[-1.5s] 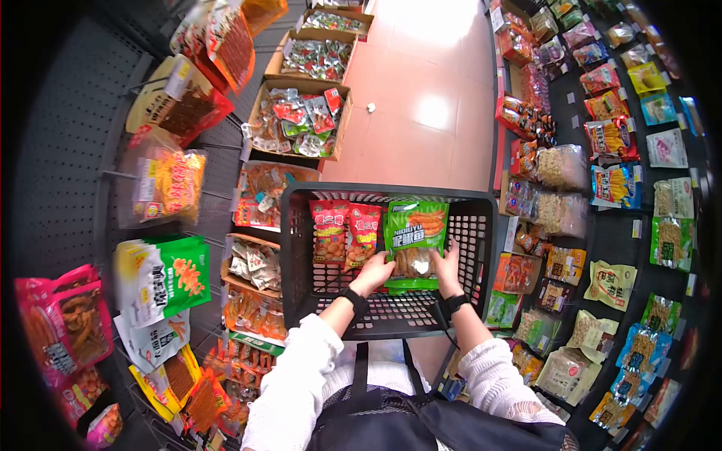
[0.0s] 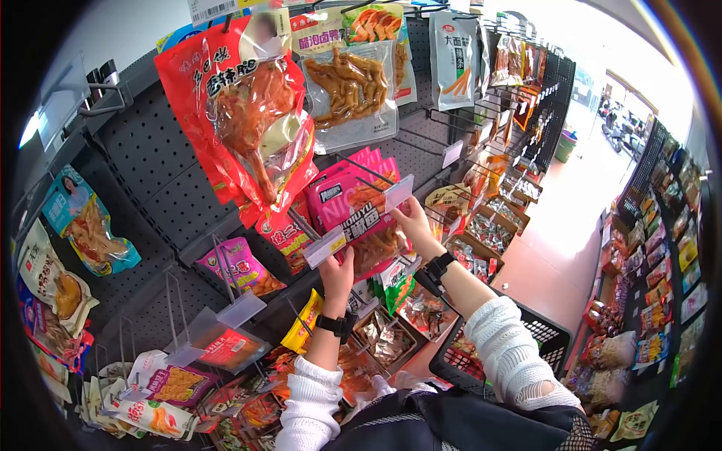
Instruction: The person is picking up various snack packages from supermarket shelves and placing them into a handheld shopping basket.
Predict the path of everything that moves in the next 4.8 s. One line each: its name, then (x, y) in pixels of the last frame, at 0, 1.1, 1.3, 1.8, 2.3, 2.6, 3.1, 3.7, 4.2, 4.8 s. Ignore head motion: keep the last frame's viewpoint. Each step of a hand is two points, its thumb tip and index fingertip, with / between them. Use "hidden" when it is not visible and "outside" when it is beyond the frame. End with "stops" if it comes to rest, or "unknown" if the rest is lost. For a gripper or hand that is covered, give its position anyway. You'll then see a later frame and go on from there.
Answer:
pink Niqiuyu fish snack pack: (363, 220) (405, 258) (423, 263) (448, 281) (471, 293) (475, 300) (494, 310) (503, 387) (499, 362) (467, 359)
pink Niqiuyu fish snack pack: hidden (347, 200) (347, 200) (356, 209) (386, 232) (399, 246) (452, 298) (499, 359) (496, 330) hidden
left hand: (352, 246)/(330, 235) (334, 254)/(336, 244) (343, 244)/(333, 233) (359, 223)/(351, 219) (373, 230)/(374, 227) (387, 244)/(387, 238) (454, 307)/(458, 303) (499, 352)/(504, 360) (502, 347)/(497, 344) (472, 344)/(462, 341)
right hand: (388, 206)/(397, 195) (438, 232)/(434, 218) (452, 238)/(449, 225) (480, 258)/(474, 249) (504, 274)/(496, 265) (508, 279)/(499, 270) (530, 298)/(522, 291) (524, 375)/(529, 367) (521, 349)/(522, 346) (488, 349)/(490, 347)

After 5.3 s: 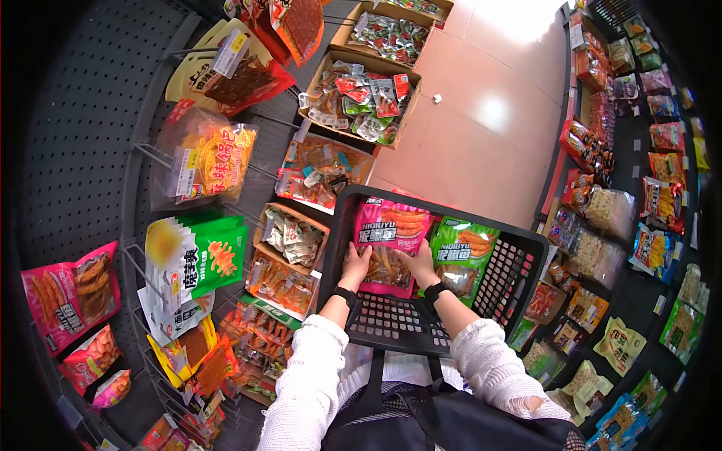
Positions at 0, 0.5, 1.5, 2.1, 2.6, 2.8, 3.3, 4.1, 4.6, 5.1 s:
pink Niqiuyu fish snack pack: (389, 245) (409, 229) (409, 229) (409, 229) (409, 229) hidden hidden hidden hidden hidden
pink Niqiuyu fish snack pack: (72, 297) (72, 297) (91, 311) (131, 385) (271, 352) (402, 309) (395, 247) (400, 250) (400, 250) hidden
left hand: (372, 242)/(352, 238) (356, 278)/(346, 256) (123, 321)/(120, 317) (181, 385)/(165, 378) (290, 367)/(273, 346) (359, 369)/(342, 339) (372, 376)/(359, 354) (382, 376)/(366, 359) (234, 384)/(217, 378) (143, 371)/(137, 389)
right hand: (399, 247)/(414, 233) (425, 246)/(447, 230) (92, 244)/(93, 236) (120, 342)/(120, 323) (321, 353)/(327, 303) (430, 306)/(442, 284) (396, 251)/(416, 242) (417, 273)/(428, 256) (392, 290)/(404, 264) (164, 370)/(126, 350)

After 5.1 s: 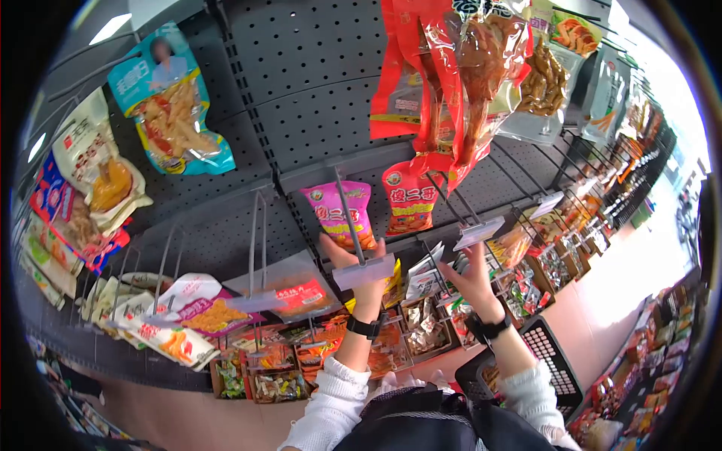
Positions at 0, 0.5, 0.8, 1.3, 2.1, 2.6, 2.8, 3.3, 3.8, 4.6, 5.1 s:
small red snack bag: (411, 198) (413, 200) (418, 207) (436, 231) (476, 290) (480, 321) (482, 324) (486, 329) (478, 336) (493, 334) (510, 351)
small purple snack bag: (342, 214) (347, 211) (349, 210) (355, 208) (355, 214) (361, 240) (362, 243) (360, 256) (363, 253) (438, 311) (514, 322)
left hand: (381, 240)/(328, 231) (376, 230)/(329, 214) (380, 233)/(337, 213) (377, 229)/(352, 209) (379, 239)/(349, 217) (385, 265)/(360, 243) (387, 272)/(362, 252) (383, 286)/(357, 264) (377, 278)/(360, 256) (440, 339)/(430, 305) (498, 352)/(493, 336)
right hand: (441, 264)/(464, 226) (408, 216)/(425, 187) (418, 222)/(428, 203) (443, 244)/(449, 236) (478, 312)/(486, 280) (479, 341)/(485, 316) (482, 343)/(486, 319) (488, 344)/(492, 322) (483, 348)/(486, 327) (491, 354)/(495, 333) (506, 362)/(512, 349)

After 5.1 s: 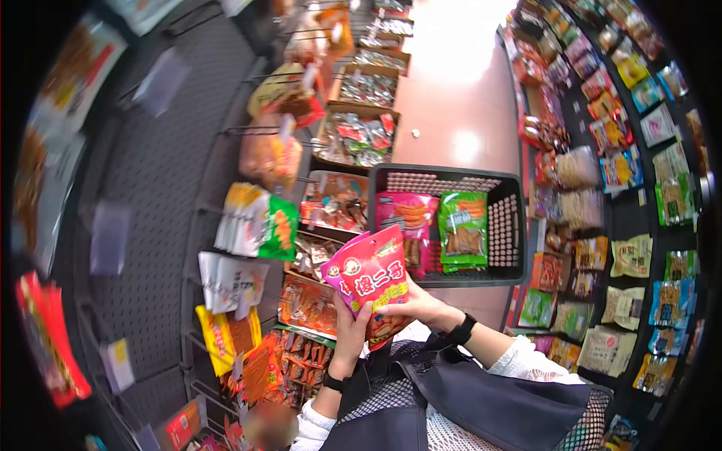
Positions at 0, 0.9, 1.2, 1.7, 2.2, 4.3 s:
small red snack bag: (378, 284) (439, 234) (439, 235) (455, 232) (474, 232) (474, 232)
small purple snack bag: (342, 268) hidden hidden (431, 236) (441, 238) (441, 238)
left hand: (365, 301)/(348, 281) (431, 244)/(421, 246) (433, 242)/(425, 243) (438, 250)/(434, 250) (370, 246)/(367, 236) unknown
right hand: (379, 310)/(383, 265) (437, 242)/(441, 233) (434, 242)/(441, 231) (449, 243)/(450, 232) (496, 231)/(508, 214) unknown

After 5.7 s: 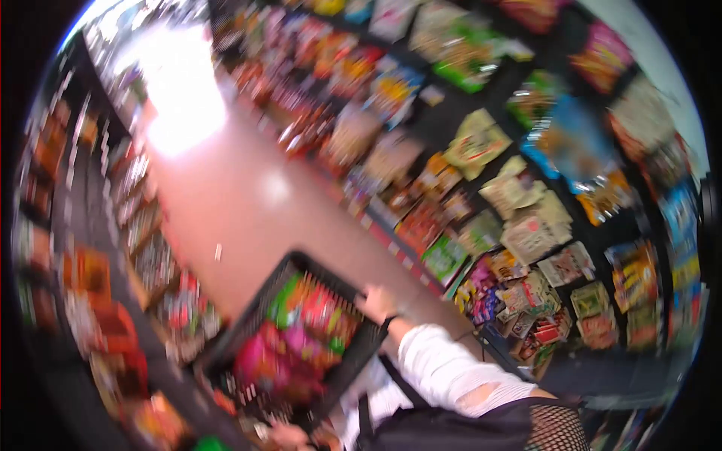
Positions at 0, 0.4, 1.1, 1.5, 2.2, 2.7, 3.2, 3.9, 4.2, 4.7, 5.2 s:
small red snack bag: (327, 317) (327, 317) (355, 330) (361, 340) (345, 308) (341, 317) (377, 354) outside outside outside hidden
small purple snack bag: (307, 344) (307, 344) (307, 344) (307, 344) (355, 333) (344, 341) (360, 386) outside outside hidden hidden
black plastic shopping basket: (293, 344) (302, 358) (307, 376) stops
left hand: (273, 415)/(265, 427) (283, 428)/(283, 438) (303, 432)/(301, 440) (329, 447)/outside (369, 425)/(363, 442) (342, 409)/(334, 417) (367, 389)/(327, 399) outside outside unknown
right hand: (357, 300)/(366, 296) (369, 300)/(381, 294) (341, 313)/(328, 306) (354, 332)/(352, 328) (326, 313)/(329, 309) (342, 319)/(339, 316) (370, 354)/(366, 354) outside outside outside unknown

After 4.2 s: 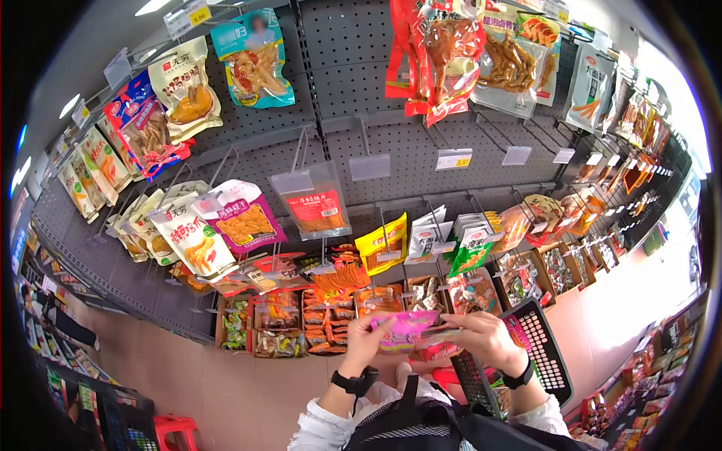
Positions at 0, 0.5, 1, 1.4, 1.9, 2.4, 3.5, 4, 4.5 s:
small red snack bag: (438, 346) (429, 278) (396, 244) (395, 242) (397, 245) (392, 248) (419, 238) (425, 254) (422, 201)
small purple snack bag: (402, 331) (378, 242) (371, 209) (365, 200) (364, 197) (365, 197) (377, 168) (370, 164) (370, 164)
left hand: (393, 319)/(394, 314) (362, 227)/(362, 226) (350, 199)/(348, 199) (339, 190)/(338, 188) (332, 191)/(329, 187) (341, 193)/(338, 190) (347, 181)/(346, 178) (423, 254)/(427, 242) (412, 198)/(413, 194)
right hand: (460, 341)/(449, 334) (439, 273)/(431, 266) (404, 233)/(398, 227) (399, 226)/(393, 219) (398, 227)/(392, 220) (397, 233)/(393, 226) (430, 229)/(425, 223) (436, 242)/(433, 235) (476, 189)/(471, 176)

